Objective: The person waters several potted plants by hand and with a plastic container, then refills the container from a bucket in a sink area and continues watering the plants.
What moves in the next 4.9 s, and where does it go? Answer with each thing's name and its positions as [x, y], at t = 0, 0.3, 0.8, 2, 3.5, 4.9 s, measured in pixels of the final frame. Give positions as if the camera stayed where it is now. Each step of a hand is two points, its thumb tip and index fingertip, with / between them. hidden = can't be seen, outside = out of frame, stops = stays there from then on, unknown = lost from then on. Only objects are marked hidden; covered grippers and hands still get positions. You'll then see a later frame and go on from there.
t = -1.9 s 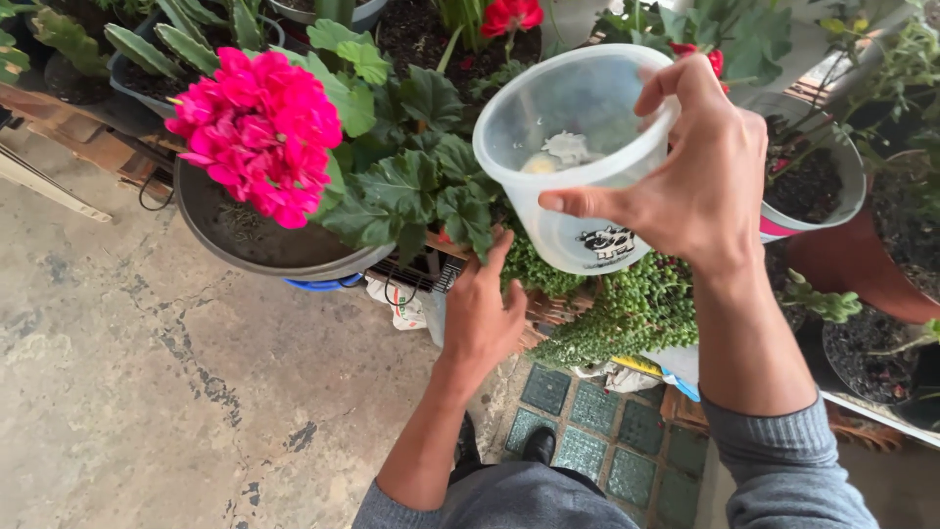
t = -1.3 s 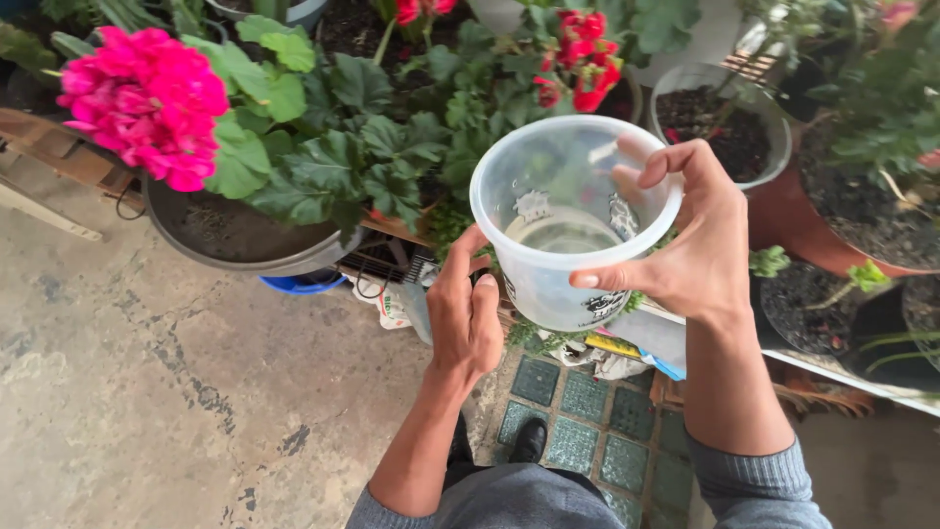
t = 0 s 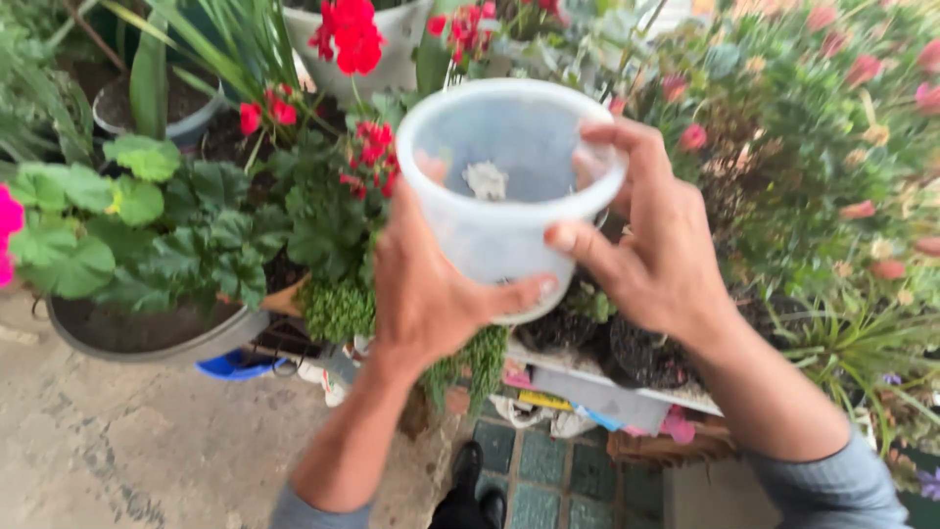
clear plastic container: [508, 195] [500, 18] outside outside outside [469, 217]
left hand: [552, 282]/[432, 159] [533, 87]/outside outside outside outside [503, 338]/[369, 210]
right hand: [544, 231]/[597, 128] outside outside outside outside [529, 249]/[570, 177]

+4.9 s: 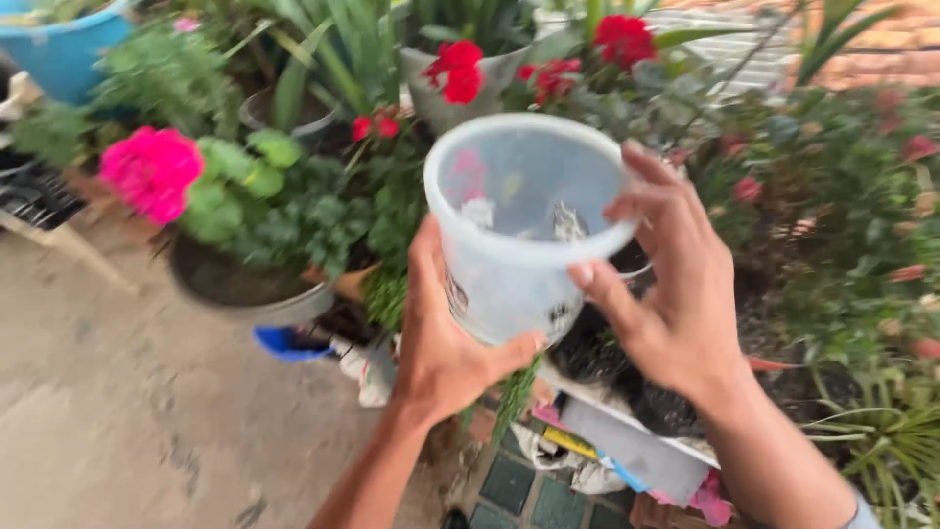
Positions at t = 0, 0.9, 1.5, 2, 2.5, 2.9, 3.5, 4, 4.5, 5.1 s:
clear plastic container: [526, 228] outside outside hidden hidden hidden hidden hidden hidden hidden
left hand: [537, 339]/[446, 211] outside unknown
right hand: [571, 259]/[616, 206] outside outside unknown

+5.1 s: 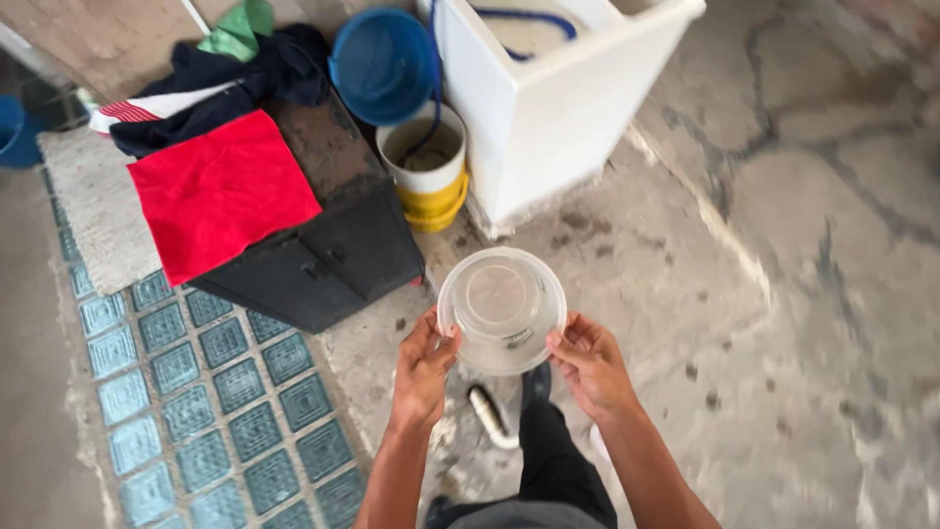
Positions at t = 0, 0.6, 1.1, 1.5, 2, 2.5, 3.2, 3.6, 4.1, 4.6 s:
clear plastic container: [501, 310] [494, 154] [433, 88] [419, 110] [427, 129] [422, 141] [415, 158] [419, 172] [424, 154] [424, 94]
left hand: [456, 331]/[452, 305] [458, 181]/[459, 173] [405, 124]/[384, 130] [420, 131]/[402, 133] [412, 152]/[402, 161] [398, 161]/[394, 173] [396, 171]/[394, 181] [404, 167]/[402, 178] [406, 144]/[399, 156] [411, 101]/[393, 109]
right hand: [552, 337]/[556, 332] [545, 152]/[547, 150] [467, 90]/[481, 93] [432, 117]/[439, 117] [417, 143]/[423, 140] [414, 163]/[420, 162] [412, 174]/[420, 172] [436, 177]/[438, 173] [444, 159]/[447, 157] [449, 107]/[446, 103]

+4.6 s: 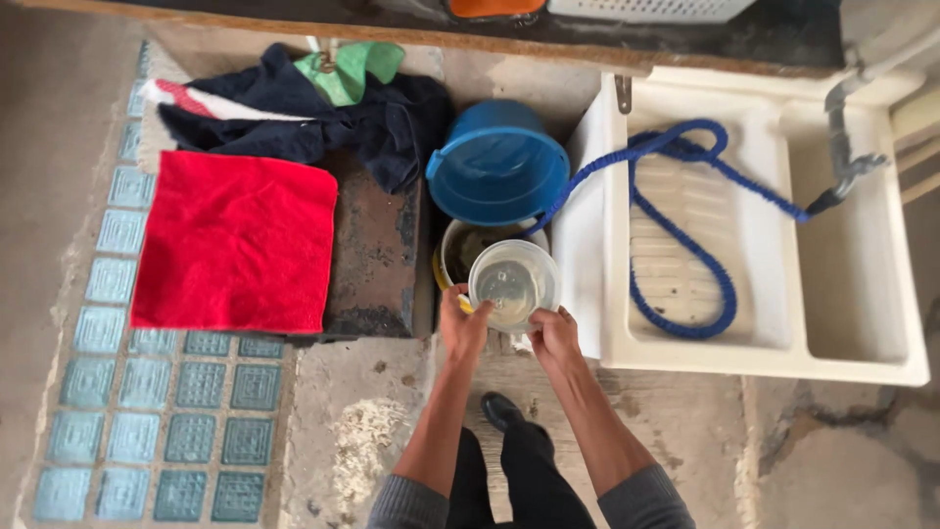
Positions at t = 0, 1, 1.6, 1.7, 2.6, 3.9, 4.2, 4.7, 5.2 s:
clear plastic container: [514, 285] [391, 472] outside outside outside outside outside outside outside
left hand: [489, 301]/[467, 288] outside outside outside outside outside outside outside outside
right hand: [533, 314]/[536, 298] [444, 442]/[439, 434] outside outside outside outside outside outside outside

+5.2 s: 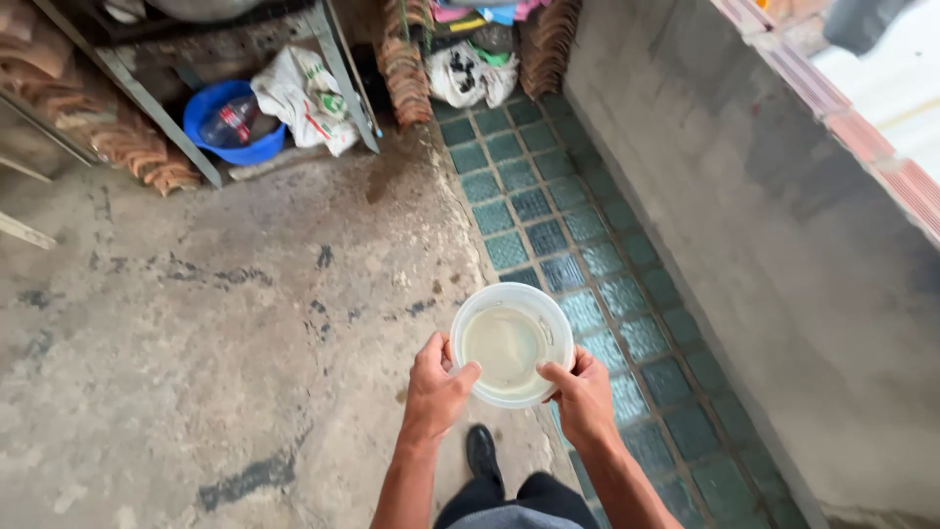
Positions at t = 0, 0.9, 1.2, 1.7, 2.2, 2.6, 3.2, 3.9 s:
clear plastic container: [511, 344] [426, 127] [392, 99] [307, 57] outside outside outside outside
left hand: [475, 365]/[463, 355] [408, 147]/[397, 146] [376, 118]/[367, 115] [289, 77]/[278, 75] [198, 3]/[187, 4] outside outside outside
right hand: [542, 364]/[546, 357] [456, 133]/[446, 126] [418, 97]/[415, 95] [327, 50]/[346, 58] outside outside outside outside

